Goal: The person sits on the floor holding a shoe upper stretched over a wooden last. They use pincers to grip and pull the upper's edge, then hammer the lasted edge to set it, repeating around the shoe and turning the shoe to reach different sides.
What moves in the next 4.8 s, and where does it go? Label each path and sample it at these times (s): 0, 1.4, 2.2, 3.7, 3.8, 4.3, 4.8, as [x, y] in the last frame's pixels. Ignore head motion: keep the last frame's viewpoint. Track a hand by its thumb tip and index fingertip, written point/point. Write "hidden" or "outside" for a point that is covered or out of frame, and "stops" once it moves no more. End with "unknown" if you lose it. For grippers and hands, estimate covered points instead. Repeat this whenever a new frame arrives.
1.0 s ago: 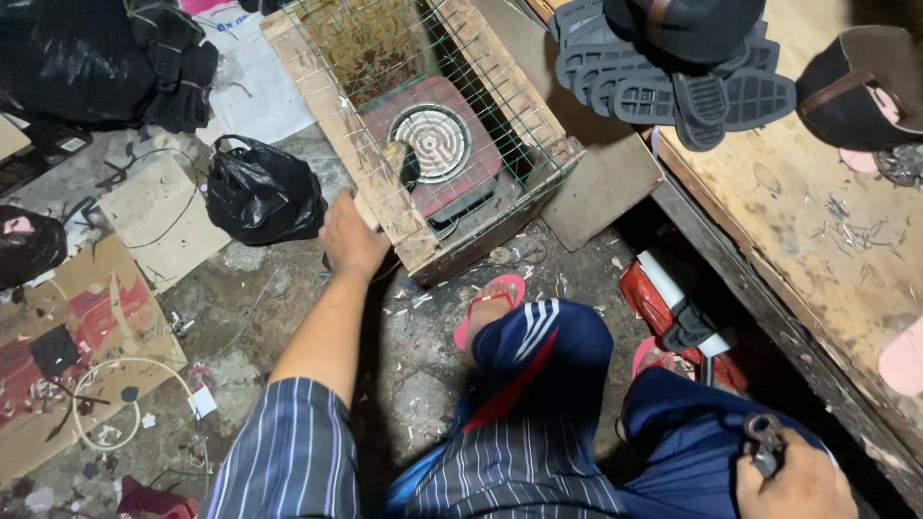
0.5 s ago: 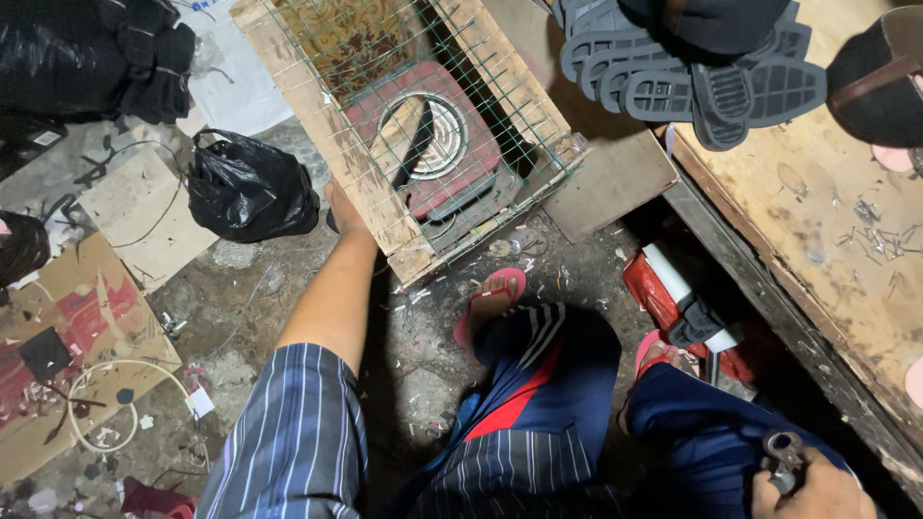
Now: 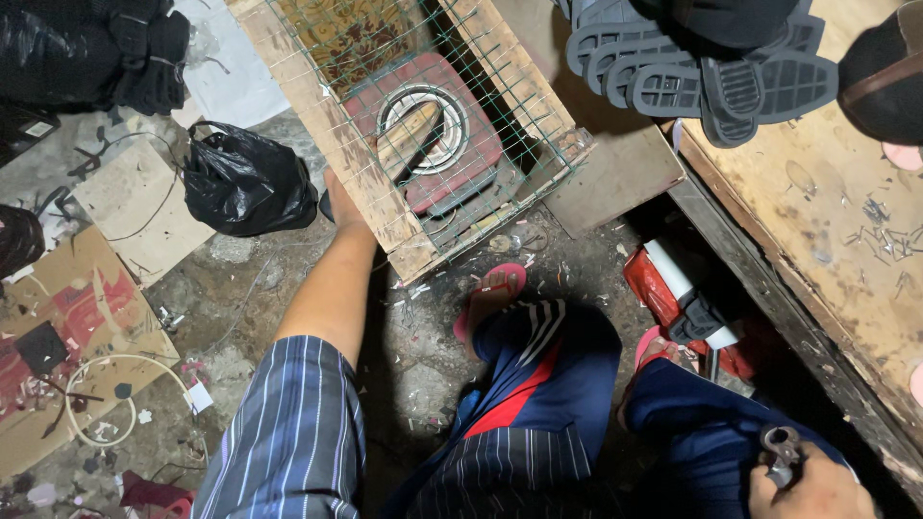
black and brown shoe upper on wooden last: [402, 146] [380, 154] [581, 445] [575, 479] [579, 489] [643, 490] [643, 491]
metal pincers with grey handles: [780, 453] [772, 451] hidden outside outside outside outside
left hand: [382, 130]/[368, 130] [381, 166]/[345, 141] outside/[566, 423] [588, 368]/[600, 402] [588, 380]/[600, 409] [662, 422]/[625, 438] [658, 430]/[622, 447]
right hand: [757, 463]/[794, 441] [754, 454]/[789, 439] outside/[576, 449] outside outside outside outside

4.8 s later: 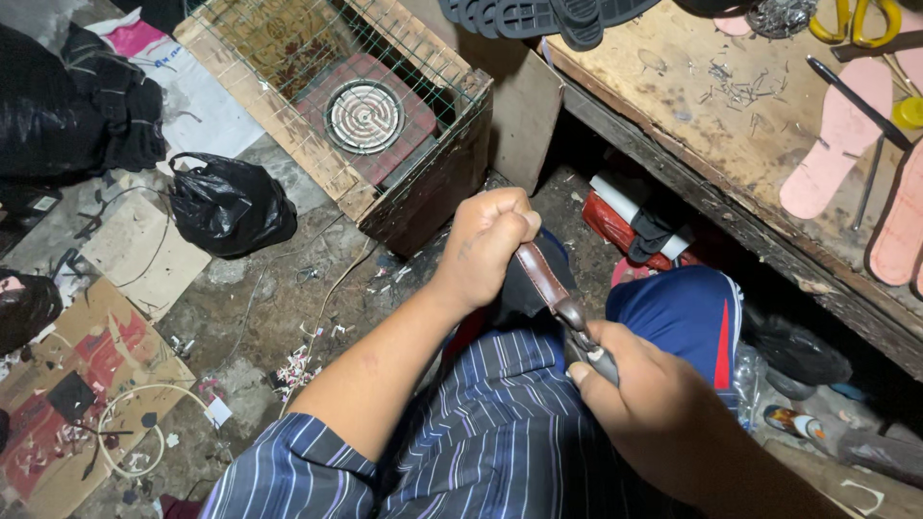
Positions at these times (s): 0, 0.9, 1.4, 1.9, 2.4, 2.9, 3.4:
black and brown shoe upper on wooden last: [532, 272] [485, 237] [473, 243] [501, 255] [490, 260] stops
metal pincers with grey handles: [587, 343] [513, 286] [515, 311] [544, 301] [531, 300] [519, 302] [509, 300]
left hand: [530, 220]/[510, 244] [491, 255]/[497, 202] [470, 262]/[470, 211] [499, 280]/[496, 224] [490, 276]/[482, 228] stops
right hand: [576, 383]/[572, 343] [503, 292]/[521, 281] [502, 331]/[479, 334] [537, 335]/[527, 326] [521, 329]/[526, 325] [510, 318]/[529, 303] [506, 316]/[525, 302]

